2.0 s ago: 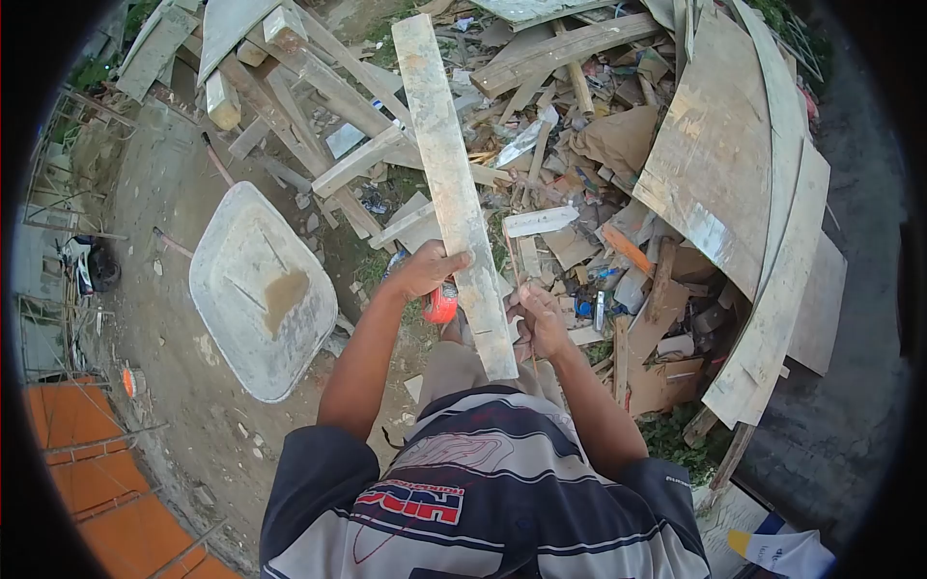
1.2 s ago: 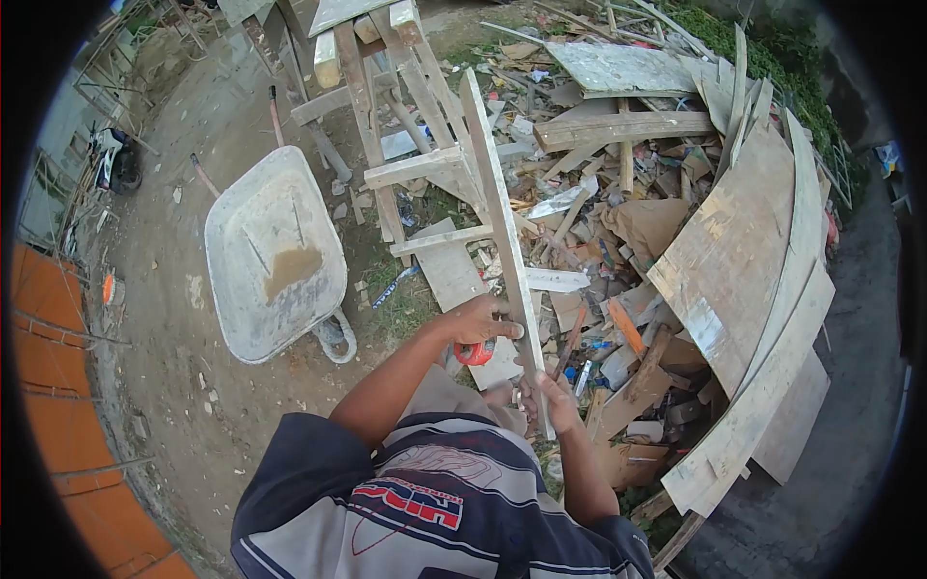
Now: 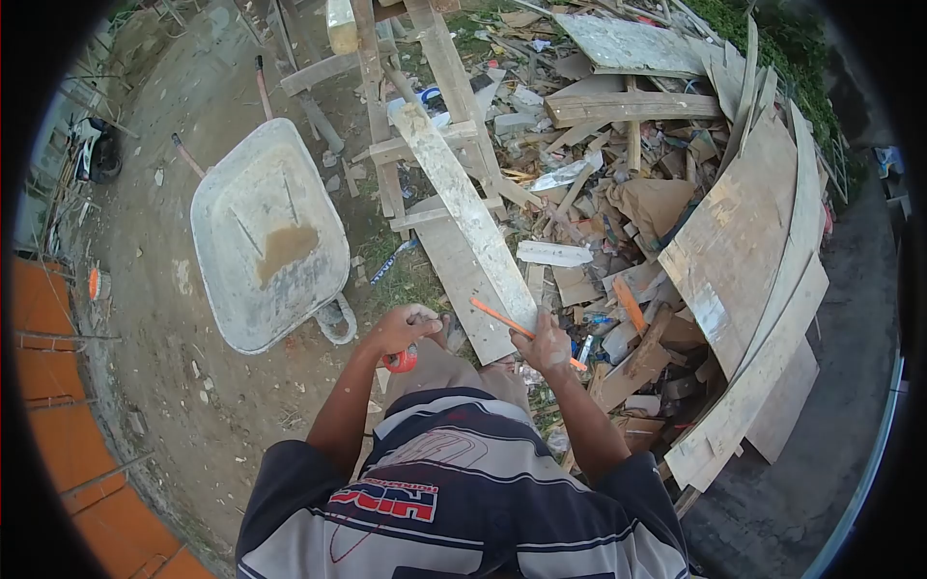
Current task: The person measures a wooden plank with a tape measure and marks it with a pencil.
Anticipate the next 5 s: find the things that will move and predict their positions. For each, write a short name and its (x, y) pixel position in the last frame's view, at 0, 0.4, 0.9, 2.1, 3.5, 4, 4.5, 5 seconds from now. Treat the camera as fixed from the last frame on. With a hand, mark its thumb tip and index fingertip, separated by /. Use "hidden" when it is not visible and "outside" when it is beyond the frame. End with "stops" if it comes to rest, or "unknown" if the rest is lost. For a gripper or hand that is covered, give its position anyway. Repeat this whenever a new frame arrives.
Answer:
long paint-stained wooden plank: (468, 217) (474, 222) (477, 224) (444, 220) (480, 247) (529, 294) (559, 334) (578, 271)
red tape measure: (401, 359) (400, 336) (390, 324) (392, 291) (409, 294) (466, 303) (520, 352) (551, 331)
orange pencil: (521, 330) (517, 328) (505, 328) (494, 342) (496, 344) (551, 393) (587, 393) (603, 359)
left hand: (437, 328)/(433, 320) (441, 312)/(437, 304) (430, 301)/(426, 295) (432, 279)/(429, 270) (448, 276)/(452, 272) (506, 271)/(503, 279) (552, 319)/(544, 320) (580, 273)/(570, 265)
right hand: (515, 335)/(542, 316) (510, 337)/(537, 315) (492, 330)/(523, 317) (485, 354)/(513, 337) (495, 342)/(508, 338) (551, 390)/(551, 385) (586, 403)/(574, 404) (601, 380)/(583, 381)

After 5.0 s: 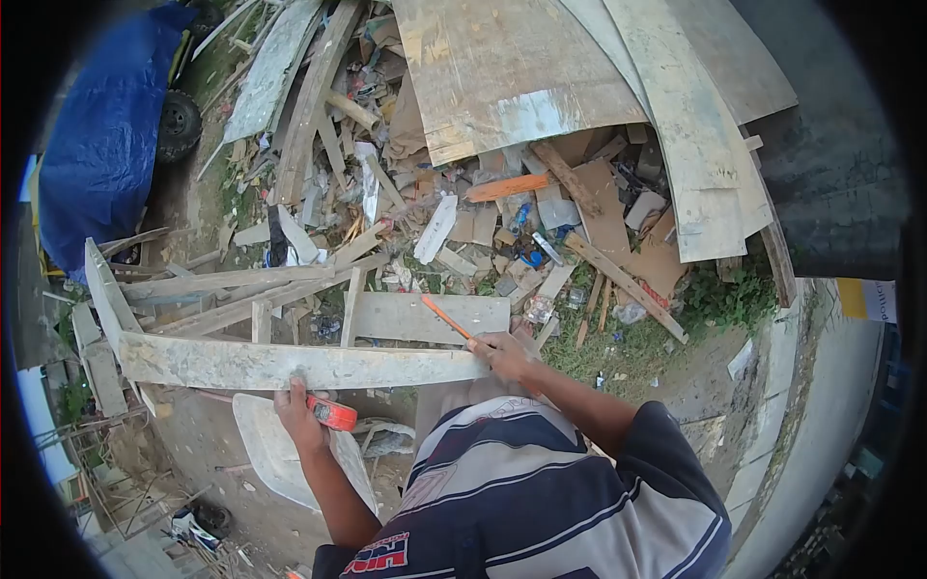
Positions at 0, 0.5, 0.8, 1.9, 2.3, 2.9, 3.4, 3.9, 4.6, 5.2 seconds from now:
long paint-stained wooden plank: (301, 368) (214, 395) (178, 390) (430, 329) (487, 350) (486, 341) (427, 365) (435, 390) (464, 407) (470, 390)
red tape measure: (335, 415) (202, 429) (216, 431) (472, 387) (513, 395) (492, 412) (421, 438) (424, 444) (436, 460) (442, 464)
orange pencil: (456, 326) (261, 360) (166, 339) (575, 326) (579, 317) (574, 375) (611, 311) (465, 401) (475, 396) hidden
short brown wooden slat: (594, 294) (594, 294) (594, 294) (594, 294) (591, 296) (575, 331) (606, 236) hidden hidden hidden
left hand: (293, 378)/(295, 372) (158, 408)/(165, 395) (169, 403)/(181, 389) (465, 368)/(464, 365) (508, 379)/(510, 384) (497, 389)/(499, 392) (433, 411)/(433, 414) (435, 416)/(439, 420) (447, 431)/(455, 438) (446, 440)/(448, 441)
right hand: (468, 347)/(470, 355) (273, 391)/(291, 383) (182, 382)/(196, 377) (569, 338)/(572, 343) (573, 326)/(578, 331) (565, 375)/(562, 382) (595, 320)/(600, 322) (458, 408)/(461, 419) (460, 403)/(462, 406) (468, 403)/(474, 403)

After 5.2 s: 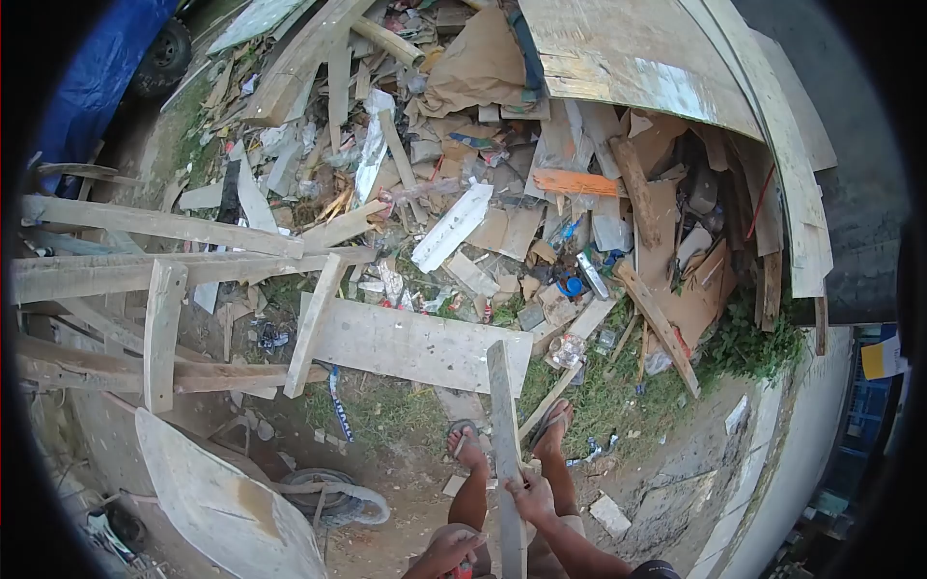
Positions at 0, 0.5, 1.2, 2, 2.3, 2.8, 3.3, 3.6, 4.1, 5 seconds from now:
long paint-stained wooden plank: (507, 463) (471, 434) outside (689, 451) (762, 377) (770, 419) (779, 396) (765, 353) (763, 381) hidden
red tape measure: (462, 570) outside outside hidden hidden hidden (769, 486) (755, 470) (767, 480) hidden
narrow pale plywood strip: (782, 138) (782, 138) (782, 138) (782, 138) (782, 138) (782, 138) (770, 28) outside stops
long pale plywood strip: (801, 239) (801, 239) (801, 239) (801, 239) (801, 239) (801, 239) (783, 96) outside stops
wide cream plywood board: (724, 65) (724, 65) (724, 65) (724, 65) (724, 65) (724, 65) (785, 102) (760, 30) stops
large brown plywood sheet with white paint patch: (637, 51) (637, 51) (637, 51) (637, 51) (637, 51) (637, 51) (637, 51) (637, 51) (637, 51) outside
grey-brown plywood sheet: (797, 101) (797, 101) (797, 101) (797, 101) (797, 101) (797, 101) (797, 101) (797, 101) (797, 101) (838, 114)
left hand: (468, 536)/(467, 535) (456, 522)/(466, 522) outside (678, 469)/(677, 477) (751, 441)/(747, 446) (774, 418)/(770, 421) (784, 382)/(775, 393) (771, 373)/(757, 384) (771, 407)/(759, 412) unknown
right hand: (507, 484)/(511, 481) (478, 476)/(484, 475) (518, 564)/(522, 539) (700, 467)/(693, 462) (773, 420)/(767, 423) (831, 306)/(806, 308) (837, 166)/(824, 166) (772, 241)/(763, 251) (800, 215)/(787, 218) unknown

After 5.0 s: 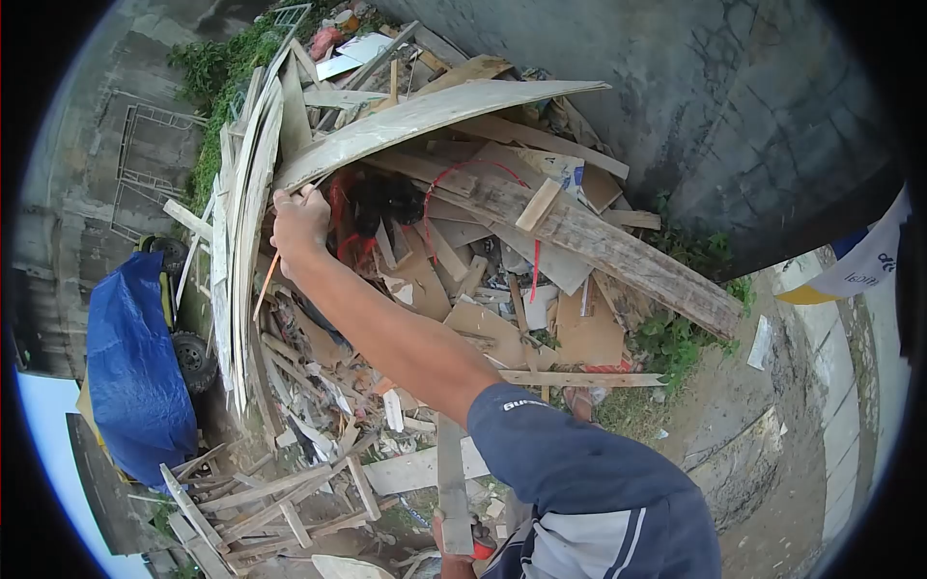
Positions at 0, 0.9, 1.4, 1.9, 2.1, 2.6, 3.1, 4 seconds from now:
long paint-stained wooden plank: hidden (442, 497) (399, 462) (418, 469) (435, 460) (478, 466) (487, 463) (511, 458)
orange pencil: (267, 285) hidden hidden hidden hidden hidden hidden (488, 285)
large brown plywood sheet with white paint patch: (275, 203) (247, 229) (274, 231) (302, 255) (346, 293) (335, 299) stops
grey-brown plywood sheet: (442, 109) (413, 63) (436, 84) (464, 139) (414, 191) (421, 239) stops
right hand: (278, 192)/(285, 195) (281, 77)/(270, 75) (298, 118)/(301, 120) (348, 180)/(347, 183) (424, 264)/(421, 266) (455, 263)/(471, 256) (440, 273)/(458, 261) (446, 276)/(456, 264)

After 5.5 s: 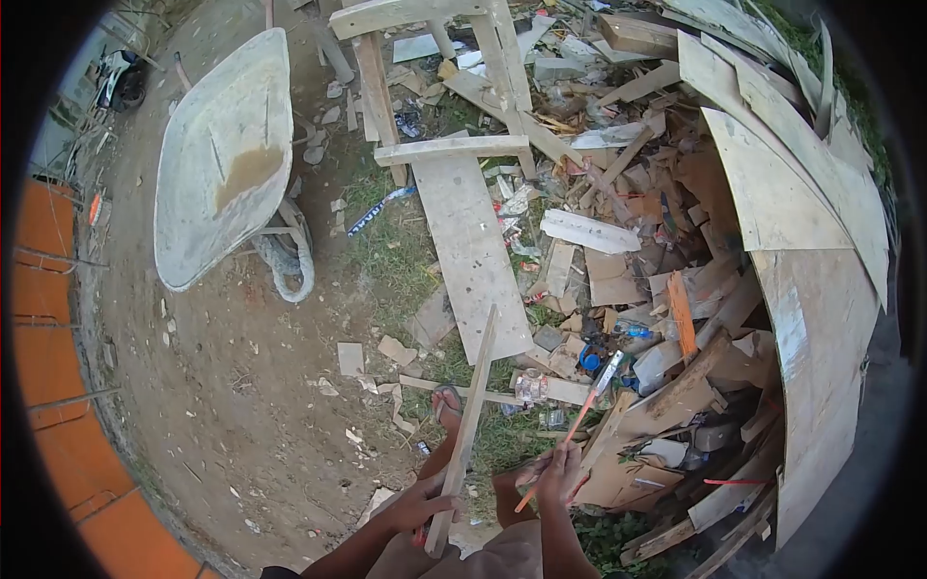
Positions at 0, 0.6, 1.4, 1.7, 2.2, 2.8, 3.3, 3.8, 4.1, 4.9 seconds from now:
long paint-stained wooden plank: (463, 441) (394, 392) (478, 206) (488, 190) (473, 223) (474, 234) stops
red tape measure: (422, 534) hidden hidden hidden (435, 281) (376, 289) (387, 245) (388, 264) (394, 245) (527, 191)
orange pencil: (558, 449) (463, 389) hidden hidden (633, 259) (511, 326) (580, 196) (625, 95) (648, 98) (648, 154)
notched plywood plank with broken end: (507, 119) (507, 119) (525, 105) (521, 110) (567, 159) (539, 198) (585, 126) (594, 91) (600, 79) (619, 127)
left hand: (459, 499)/(462, 479) (368, 458)/(398, 458) (487, 237)/(483, 250) (502, 210)/(487, 229) (488, 258)/(459, 254) (434, 263)/(416, 269) (435, 217)/(423, 226) (436, 237)/(426, 246) (442, 217)/(430, 231) (540, 167)/(539, 175)
right hand: (564, 446)/(556, 449) (461, 391)/(466, 393) (576, 147)/(582, 149) (559, 145)/(566, 154) (599, 222)/(590, 234) (527, 269)/(516, 281) (615, 191)/(628, 199) (622, 99)/(626, 106) (655, 108)/(662, 114) (667, 166)/(670, 172)

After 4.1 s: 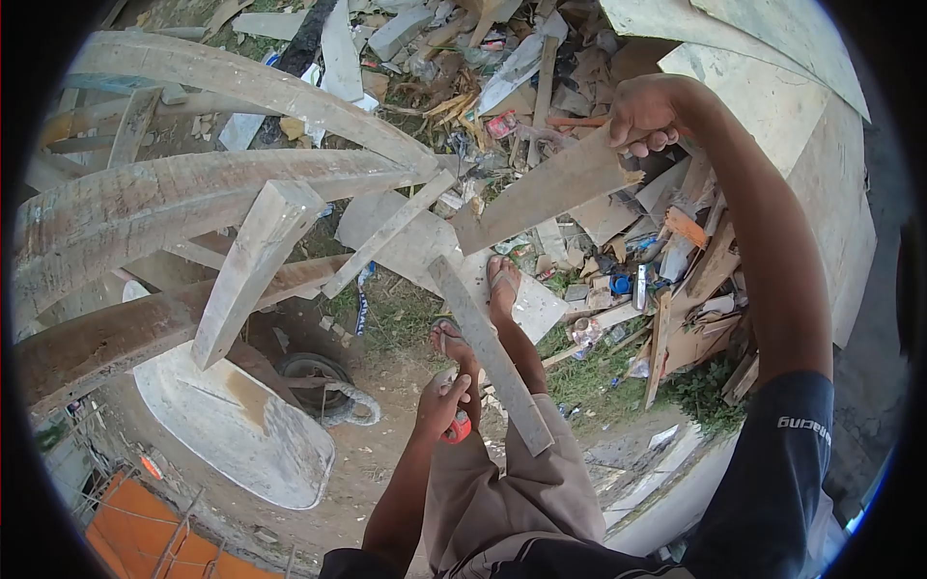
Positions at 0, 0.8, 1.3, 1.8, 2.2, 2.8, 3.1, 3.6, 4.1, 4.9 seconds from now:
red tape measure: (456, 427) (486, 225) (487, 226) (515, 215) (480, 283) (550, 465) (562, 504) (588, 550) (584, 553) (658, 548)
orange pencil: (601, 124) (619, 179) (611, 171) (615, 183) (662, 327) (651, 489) (721, 489) (598, 556) (585, 567) (643, 556)
notched plywood plank with broken end: (547, 191) (577, 103) (583, 175) (586, 154) (580, 223) (677, 476) outside hidden outside hidden
left hand: (467, 379)/(458, 374) (480, 189)/(482, 192) (480, 193)/(478, 192) (505, 178)/(499, 170) (471, 236)/(475, 241) (603, 414)/(588, 406) (624, 463)/(615, 433) (638, 517)/(627, 487) (617, 504)/(597, 470) (753, 544)/(733, 515)
right hand: (619, 143)/(633, 150) (655, 211)/(654, 196) (644, 196)/(647, 192) (640, 206)/(644, 200) (657, 332)/(655, 346) (646, 492)/(630, 488) (680, 517)/(686, 516) (605, 575)/(591, 522) outside/(574, 557) (641, 561)/(653, 534)

